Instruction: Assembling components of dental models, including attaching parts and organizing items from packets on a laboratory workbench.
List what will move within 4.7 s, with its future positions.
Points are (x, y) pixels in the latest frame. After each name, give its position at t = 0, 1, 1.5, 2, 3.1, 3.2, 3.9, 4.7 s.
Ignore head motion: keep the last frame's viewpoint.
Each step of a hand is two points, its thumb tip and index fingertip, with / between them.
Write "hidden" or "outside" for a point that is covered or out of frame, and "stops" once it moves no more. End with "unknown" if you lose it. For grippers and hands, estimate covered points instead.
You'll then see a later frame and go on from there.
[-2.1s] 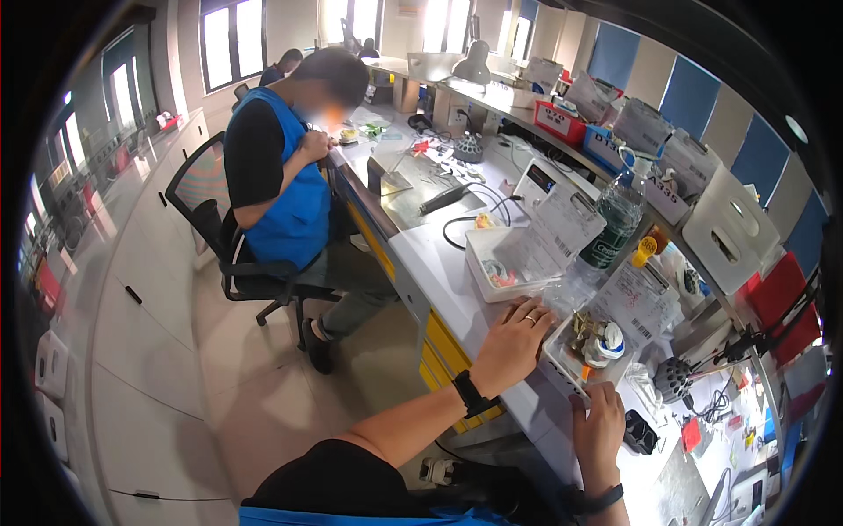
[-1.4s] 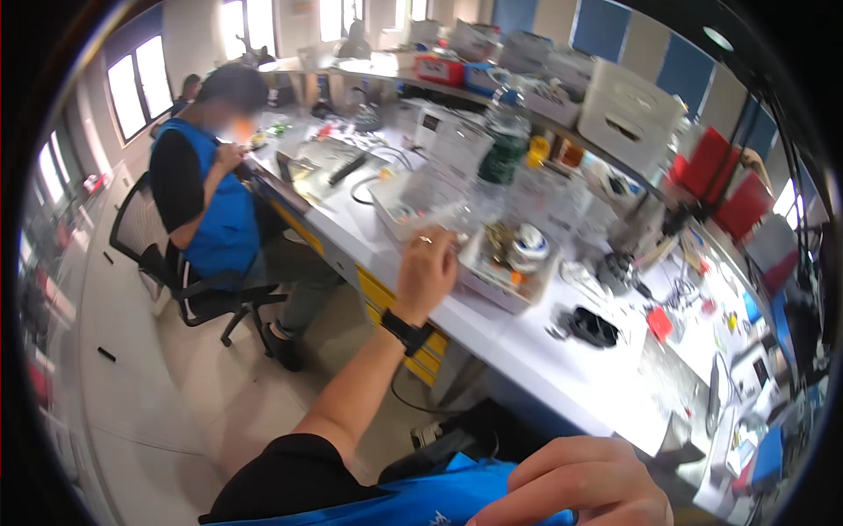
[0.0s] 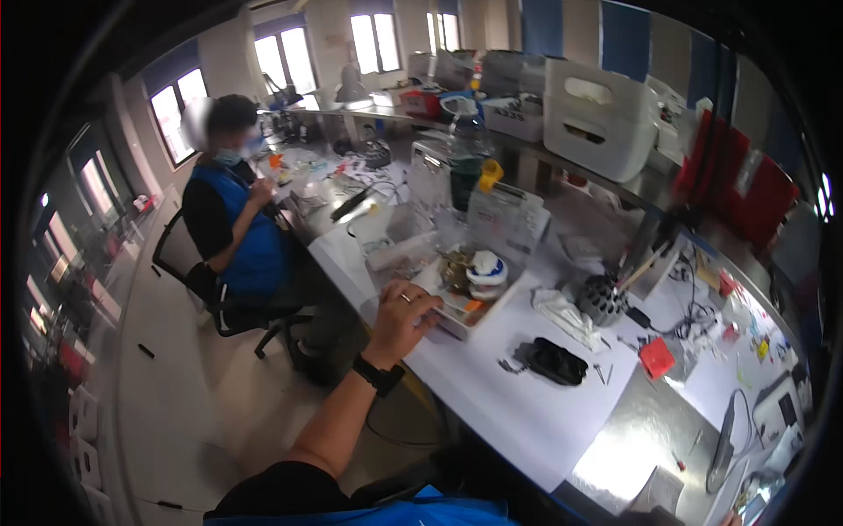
white tray with clipboard and small parts: (395, 247) (394, 245) (403, 240) (401, 239) (394, 230) (395, 229) (392, 219) (364, 206)
white tray with clipboard and mounted dental cast: (468, 285) (468, 285) (468, 285) (468, 285) (468, 285) (468, 285) (468, 285) (411, 243)
left hand: (434, 319)/(437, 305) (400, 292)/(405, 259) (413, 292)/(415, 257) (413, 289)/(412, 269) (374, 230)/(365, 222) (378, 234)/(368, 225) (391, 238)/(387, 217) (388, 260)/(388, 255)
right hand: (730, 516)/(737, 514) (685, 515)/(683, 509) (692, 510)/(691, 503) (687, 508)/(693, 495) (686, 512)/(689, 498) (686, 513)/(689, 499) (680, 516)/(688, 498) (676, 522)/(678, 514)

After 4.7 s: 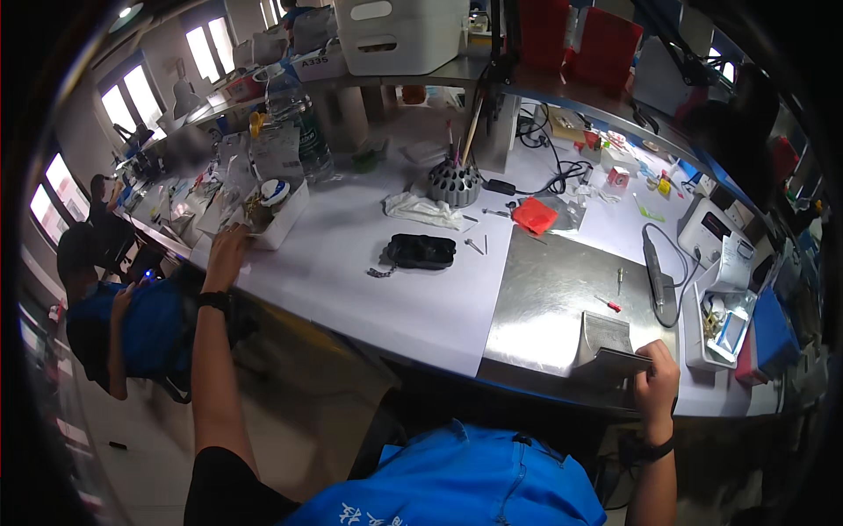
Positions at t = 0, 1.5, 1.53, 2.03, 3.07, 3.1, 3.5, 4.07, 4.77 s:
small black case: (421, 251) (443, 63) (440, 63) hidden hidden hidden hidden hidden hidden
silver foil pouch: (728, 331) (728, 331) (728, 331) (728, 331) (726, 327) (725, 327) (727, 331) (633, 278) (595, 273)
green packet with blue and white label: hidden hidden hidden (754, 307) (720, 333) (720, 333) (722, 336) (646, 303) (610, 289)
left hand: (248, 241)/(247, 237) (445, 82)/(434, 58) (444, 82)/(435, 55) (447, 123)/(451, 122) outside outside (648, 385)/(635, 395) (617, 258)/(609, 238) (583, 246)/(584, 241)
right hand: (646, 366)/(643, 357) (636, 369)/(635, 362) (636, 368)/(634, 361) (681, 380)/(686, 365) (728, 329)/(731, 337) (727, 330)/(731, 338) (732, 333)/(736, 332) (654, 285)/(652, 273) (603, 271)/(602, 270)

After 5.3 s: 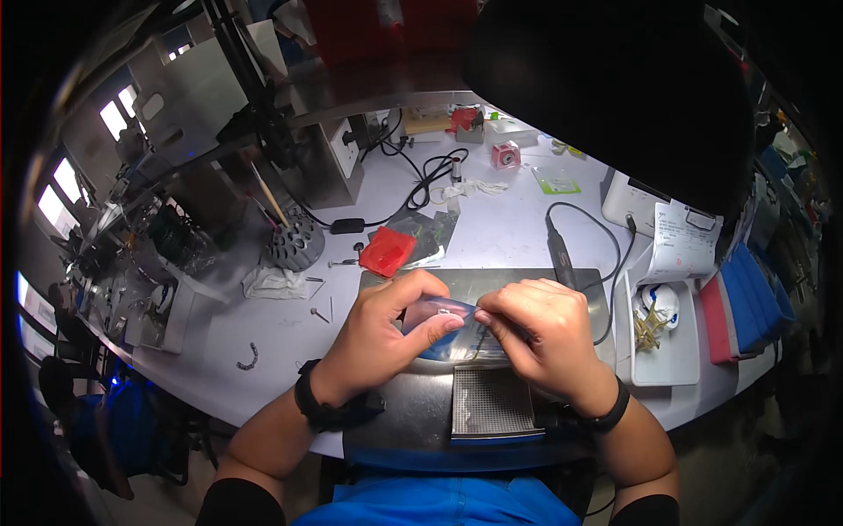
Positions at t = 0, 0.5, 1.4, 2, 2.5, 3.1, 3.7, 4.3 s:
silver foil pouch: (441, 326) (467, 381) (402, 333) (409, 343) stops
green packet with blue and white label: (485, 361) (489, 385) (648, 363) (666, 363) stops
brass articulator with white cast and blue plate: (653, 318) (653, 318) (653, 318) (681, 314) (648, 327) (446, 306) (461, 296) (441, 289)
gray dental model with pink gum: hidden hidden hidden (672, 309) (619, 318) (413, 305) (554, 279) (519, 284)
left hand: (448, 325)/(444, 298) (435, 350)/(443, 342) (410, 312)/(407, 299) (405, 301)/(409, 290) (423, 322)/(431, 288) (442, 355)/(410, 241) (448, 350)/(405, 252) (404, 340)/(369, 285)
right hand: (481, 319)/(491, 316) (485, 332)/(492, 333) (650, 386)/(659, 375) (698, 320)/(700, 301) (684, 344)/(694, 340) (529, 343)/(471, 256) (517, 346)/(541, 198) (497, 316)/(499, 256)

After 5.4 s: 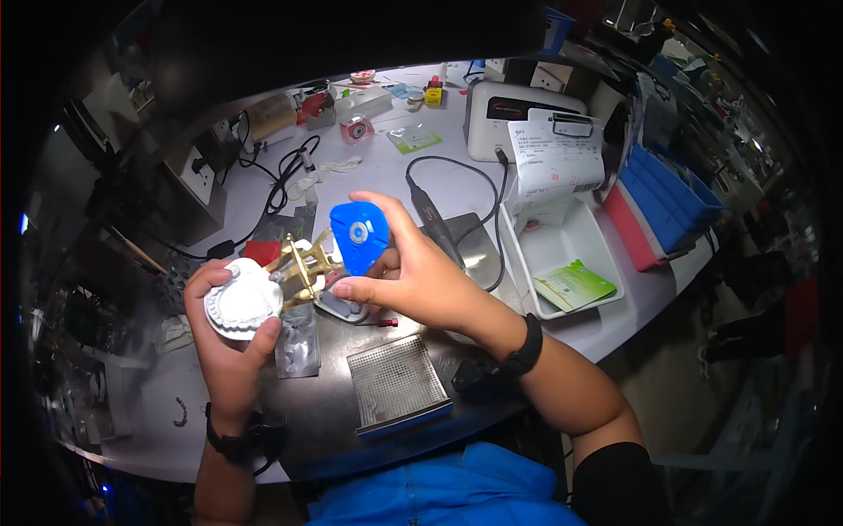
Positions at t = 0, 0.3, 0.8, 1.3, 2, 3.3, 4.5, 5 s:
silver foil pouch: (298, 345) (298, 345) (298, 345) (296, 344) (299, 353) (361, 267) (378, 243) (364, 244)
brass articulator with white cast and blue plate: (300, 270) (417, 297) (592, 230) (571, 231) stops
gray dental model with pink gum: (342, 302) (342, 302) (342, 302) (342, 302) (349, 296) (367, 302) stops
left hand: (272, 323)/(227, 273) (318, 403)/(269, 305) outside (296, 340)/(281, 294) (296, 347)/(284, 316) (348, 277)/(331, 277) (305, 240)/(295, 230) (357, 279)/(344, 245)
right hand: (342, 289)/(354, 220) (469, 230)/(447, 228) (635, 184)/(626, 185) (666, 172)/(668, 153) (380, 310)/(341, 282) (343, 230)/(340, 242) (383, 215)/(374, 235) (378, 216)/(354, 247)

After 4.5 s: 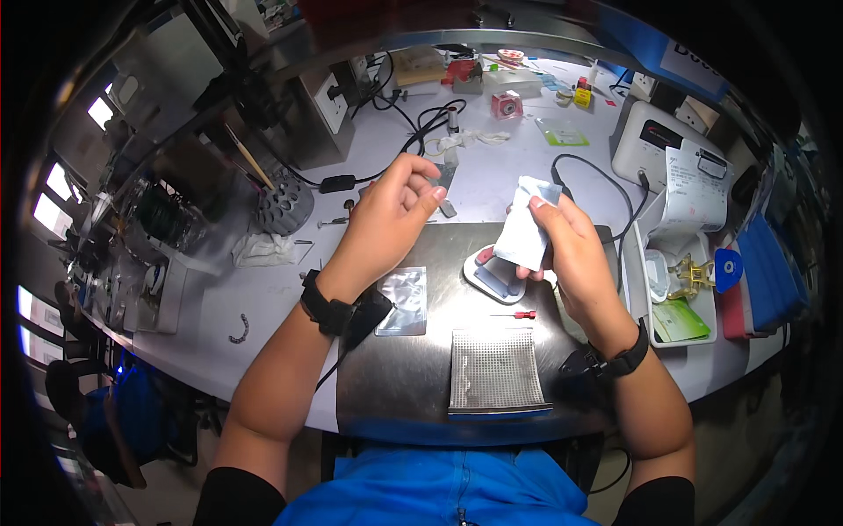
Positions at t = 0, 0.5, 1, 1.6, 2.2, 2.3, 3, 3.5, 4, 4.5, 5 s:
silver foil pouch: (527, 224) (516, 221) (511, 212) (511, 224) (505, 207) (504, 206) (517, 196) (470, 180) stops
silver foil pouch: (402, 301) (402, 301) (402, 301) (402, 301) (402, 301) (402, 301) (402, 301) (401, 302) (423, 313) (464, 263) (468, 254)
left hand: (441, 195)/(431, 182) (494, 253)/(490, 213) (486, 238)/(485, 204) (497, 263)/(513, 216) (489, 252)/(495, 233) (494, 253)/(501, 233) (448, 249)/(445, 249) (422, 282)/(422, 243) (436, 283)/(428, 271) (463, 258)/(449, 244) (465, 266)/(469, 245)
right hand: (536, 197)/(519, 214) (534, 196)/(497, 219) (529, 205)/(514, 204) (532, 206)/(514, 196) (510, 223)/(506, 226) (512, 221)/(512, 228) (532, 206)/(528, 207) (522, 221)/(521, 194) (489, 241)/(482, 242) (483, 253)/(493, 255) (479, 256)/(481, 250)

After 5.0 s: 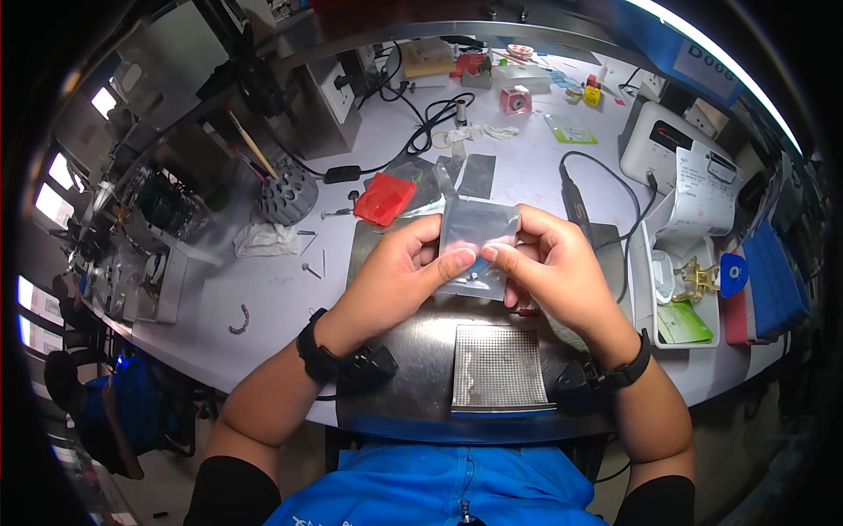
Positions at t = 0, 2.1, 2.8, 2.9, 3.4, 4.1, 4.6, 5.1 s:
silver foil pouch: (476, 249) (538, 273) (550, 229) (542, 230) (487, 239) (479, 256) (464, 250) (460, 246)
left hand: (472, 261)/(476, 240) (527, 240)/(522, 239) (439, 204)/(433, 207) (431, 204)/(427, 199) (459, 241)/(468, 218) (457, 254)/(461, 241) (432, 246)/(439, 231) (433, 253)/(434, 245)
right hand: (486, 251)/(488, 246) (521, 185)/(520, 208) (563, 173)/(545, 194) (559, 179)/(542, 193) (520, 212)/(512, 205) (504, 229)/(500, 226) (479, 220)/(472, 220) (477, 213)/(463, 226)

